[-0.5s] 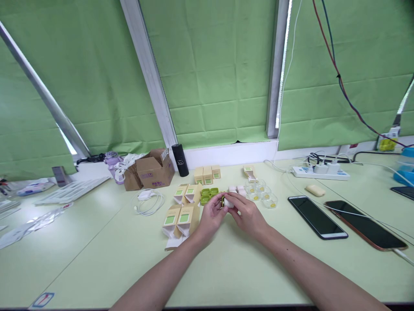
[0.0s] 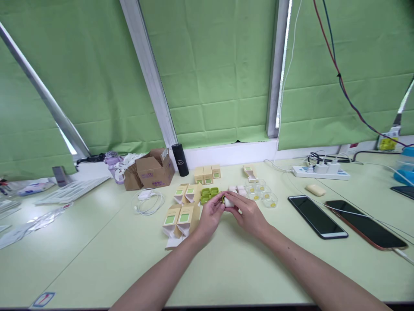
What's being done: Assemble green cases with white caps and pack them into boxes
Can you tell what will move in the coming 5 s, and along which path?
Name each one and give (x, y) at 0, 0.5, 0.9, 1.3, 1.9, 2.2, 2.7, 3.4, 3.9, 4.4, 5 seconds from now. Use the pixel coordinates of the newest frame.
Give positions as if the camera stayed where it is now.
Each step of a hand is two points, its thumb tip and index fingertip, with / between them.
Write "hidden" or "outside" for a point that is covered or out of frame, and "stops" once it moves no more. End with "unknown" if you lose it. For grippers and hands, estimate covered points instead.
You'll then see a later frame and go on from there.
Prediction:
green plastic case: (223, 200) (227, 204) (227, 204) (226, 198) (227, 199) (226, 203) (222, 197) (218, 193) (216, 191) stops
small white cap: (228, 202) (226, 198) (227, 198) (229, 193) (230, 192) (228, 193) (226, 194) (223, 195) (220, 192) (216, 191) (216, 190)
clear plastic cover: (270, 201) (270, 201) (270, 201) (270, 201) (270, 201) (270, 201) hidden hidden (241, 209) (235, 193) (232, 197)
left hand: (227, 203)/(228, 192) (225, 200)/(226, 191) (225, 198)/(228, 192) (219, 197)/(218, 188) (222, 205)/(228, 194) (223, 206)/(228, 195) (226, 202)/(222, 193) (220, 193)/(222, 194) (216, 191)/(220, 193) (213, 189)/(218, 192) (213, 190)/(217, 192)
right hand: (229, 206)/(223, 194) (231, 207)/(228, 190) (232, 206)/(229, 192) (232, 201)/(231, 190) (232, 196)/(230, 193) (231, 195)/(229, 200) (247, 194)/(248, 197) (248, 206)/(251, 206) (253, 212)/(240, 198) (239, 192)/(231, 187) (237, 197)/(234, 189)

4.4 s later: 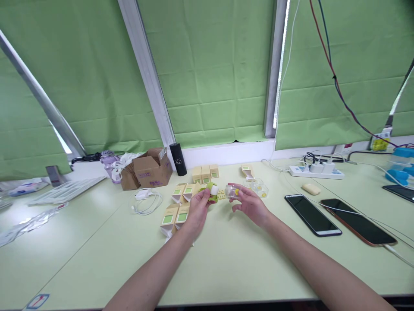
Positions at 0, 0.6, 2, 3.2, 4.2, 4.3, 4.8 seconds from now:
green plastic case: (211, 190) (211, 191) (217, 193) (221, 198) (224, 196) stops
small white cap: (214, 190) (214, 190) (221, 196) hidden hidden hidden hidden
clear plastic cover: (232, 193) (230, 196) (226, 197) (225, 202) (225, 201) stops
left hand: (211, 189)/(215, 191) (211, 189)/(215, 192) (218, 192)/(218, 194) (224, 199)/(221, 193) (226, 204)/(220, 191) stops
right hand: (237, 192)/(228, 186) (235, 196)/(232, 189) (233, 196)/(229, 191) (225, 210)/(227, 194) (227, 204)/(228, 190) (228, 203)/(229, 189) (231, 199)/(228, 189)

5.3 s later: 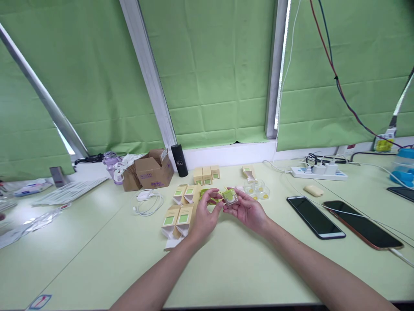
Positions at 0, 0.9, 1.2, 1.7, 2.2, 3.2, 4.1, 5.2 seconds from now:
green plastic case: (228, 196) (224, 198) (223, 200) (229, 211) (229, 214) (228, 220) stops
clear plastic cover: (230, 198) (228, 199) (226, 201) (229, 216) (231, 219) (231, 222) stops
small tan box with green label: (248, 172) (248, 172) (248, 172) (248, 172) (246, 170) (226, 163) (211, 184) (221, 203)
left hand: (222, 201)/(219, 192) (229, 205)/(221, 191) (228, 207)/(223, 193) (233, 222)/(233, 208) (236, 225)/(236, 210) (222, 187)/(219, 182) (221, 191)/(212, 183) (213, 200)/(220, 194)
right hand: (236, 197)/(229, 189) (230, 207)/(232, 188) (229, 209)/(230, 190) (247, 184)/(246, 176) (247, 176)/(248, 176) (231, 181)/(234, 165) (238, 199)/(233, 191) (240, 197)/(237, 188)

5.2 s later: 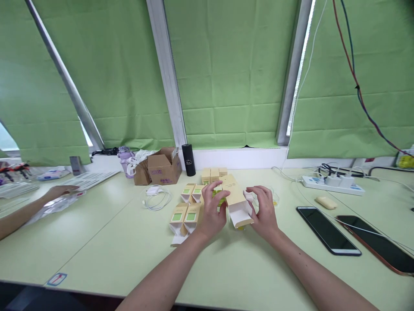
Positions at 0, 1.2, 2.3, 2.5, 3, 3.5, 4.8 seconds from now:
small tan box with green label: (236, 203) (231, 189) (235, 191) (235, 191) (234, 192) (234, 194) (237, 190)
left hand: (221, 200)/(230, 195) (227, 194)/(221, 181) (232, 202)/(228, 187) (232, 202)/(230, 188) (232, 200)/(230, 188) (231, 199)/(230, 189) (238, 206)/(234, 187)
right hand: (249, 200)/(247, 191) (244, 207)/(241, 191) (245, 202)/(240, 190) (245, 202)/(240, 190) (243, 204)/(239, 190) (242, 205)/(239, 192) (244, 199)/(243, 190)

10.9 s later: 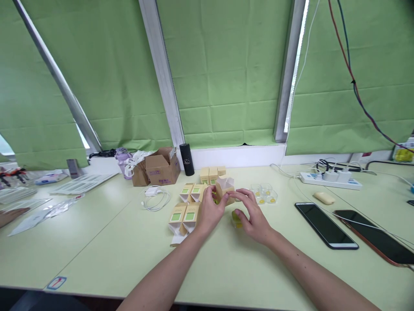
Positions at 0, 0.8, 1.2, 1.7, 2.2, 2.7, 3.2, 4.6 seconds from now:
green plastic case: (237, 218) (245, 202) (247, 204) (246, 204) (247, 204) (248, 203) (247, 186) (238, 198)
clear plastic cover: (237, 223) (244, 207) (247, 208) (246, 209) (246, 208) (247, 207) (244, 187) (234, 200)
small tan box with green label: (225, 190) (228, 198) (234, 207) (233, 206) (234, 206) (234, 206) (235, 207) (235, 211)
left hand: (227, 194)/(219, 189) (226, 203)/(223, 192) (229, 213)/(228, 201) (225, 202)/(226, 198) (225, 199)/(228, 192) (222, 207)/(228, 192) stops
right hand: (237, 210)/(229, 195) (247, 210)/(246, 203) (249, 211)/(247, 205) (248, 211)/(246, 202) (248, 211)/(245, 202) (249, 209)/(245, 203) (250, 191)/(248, 180) (241, 203)/(235, 190)

